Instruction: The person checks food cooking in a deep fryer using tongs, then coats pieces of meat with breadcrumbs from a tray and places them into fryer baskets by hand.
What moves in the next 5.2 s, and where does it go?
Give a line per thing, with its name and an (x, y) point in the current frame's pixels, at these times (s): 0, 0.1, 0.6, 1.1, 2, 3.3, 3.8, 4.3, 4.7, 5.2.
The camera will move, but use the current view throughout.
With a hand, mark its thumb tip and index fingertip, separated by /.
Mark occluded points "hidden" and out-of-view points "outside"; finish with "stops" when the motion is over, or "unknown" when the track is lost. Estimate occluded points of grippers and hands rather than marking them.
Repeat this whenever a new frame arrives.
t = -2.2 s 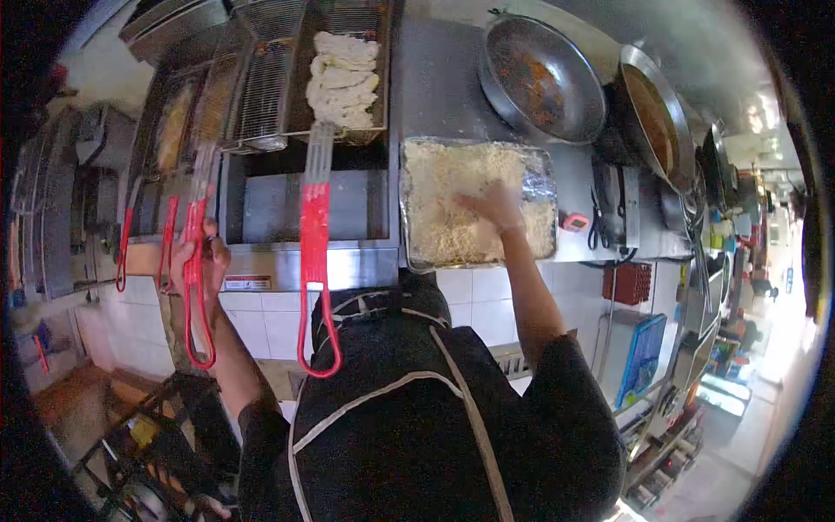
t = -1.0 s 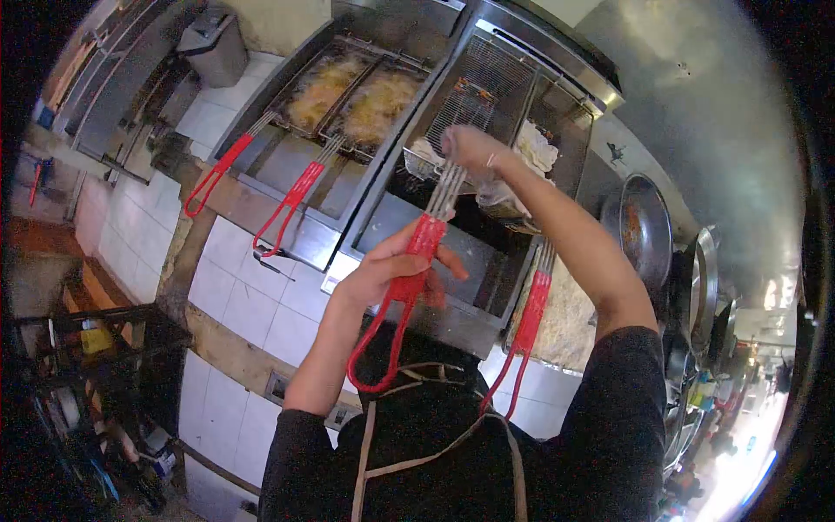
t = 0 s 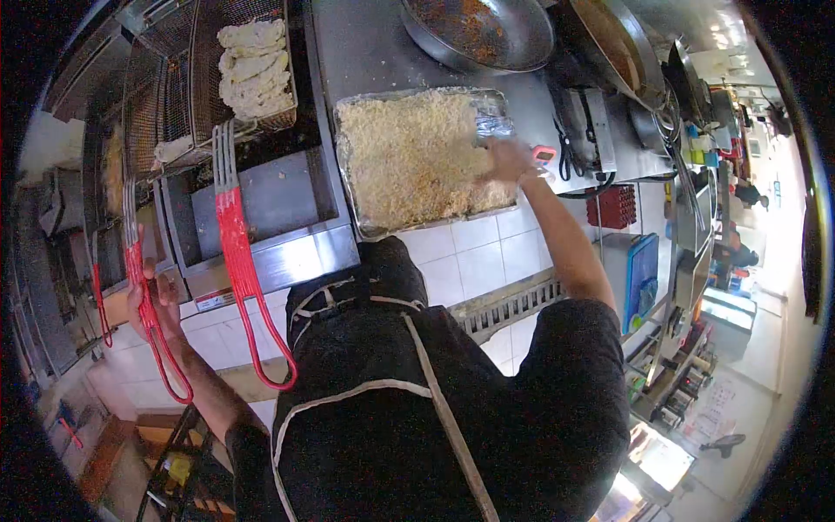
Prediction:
wire fryer basket with red handle: (163, 104) (161, 107) (157, 110) (153, 112) (147, 118) (125, 146) (96, 161) (67, 214) (75, 193) (150, 118)
breaded meat piece: hidden hidden (486, 191) (500, 173) (440, 151) (427, 192) (355, 117) (147, 123) (176, 127) (176, 127)
left hand: (138, 287)/(142, 244) (136, 289)/(138, 247) (136, 288)/(140, 251) (136, 287)/(137, 243) (133, 290)/(135, 240) (125, 292)/(134, 245) (126, 295)/(133, 243) (116, 304)/(118, 253) (119, 304)/(127, 251) (133, 286)/(144, 248)
right hand: (483, 184)/(491, 146) (485, 181)/(488, 151) (485, 184)/(482, 160) (506, 177)/(501, 151) (435, 152)/(424, 125) (438, 179)/(423, 162) (367, 112)/(352, 81) (141, 124)/(145, 110) (146, 108)/(134, 100) (451, 168)/(461, 139)

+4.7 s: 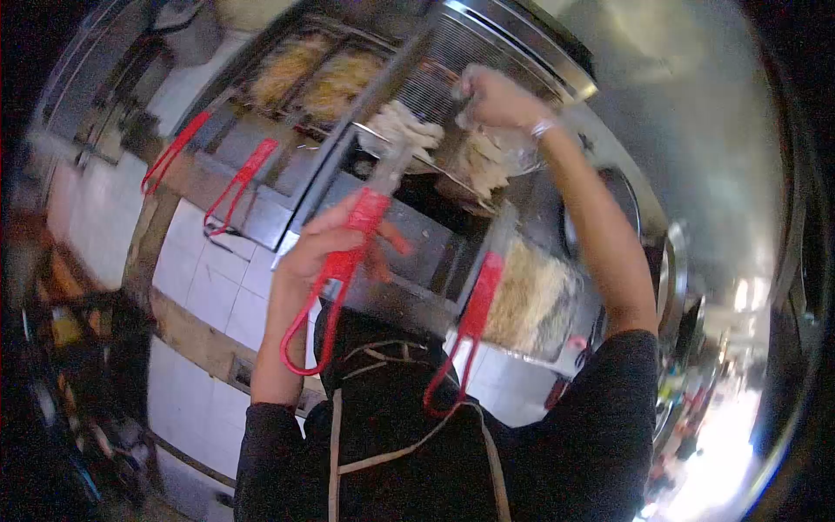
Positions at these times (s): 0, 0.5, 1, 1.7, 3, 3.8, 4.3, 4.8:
wire fryer basket with red handle: (428, 98) (487, 137) (493, 137) (495, 134) (491, 143) (488, 143) (487, 129) (482, 130)
breaded meat piece: hidden hidden hidden (533, 314) (565, 328) (565, 328) (557, 315) (559, 320)
left hand: (359, 237)/(391, 200) (368, 232)/(381, 207) (367, 236)/(385, 206) (370, 237)/(382, 199) (359, 239)/(382, 205) (365, 237)/(377, 194) (353, 234)/(367, 194) (339, 229)/(358, 204)
right hand: (472, 115)/(468, 94) (551, 326)/(560, 310) (525, 331)/(535, 331) (545, 324)/(553, 320) (478, 306)/(494, 293) (509, 319)/(511, 306) (558, 327)/(559, 322) (556, 339)/(559, 338)

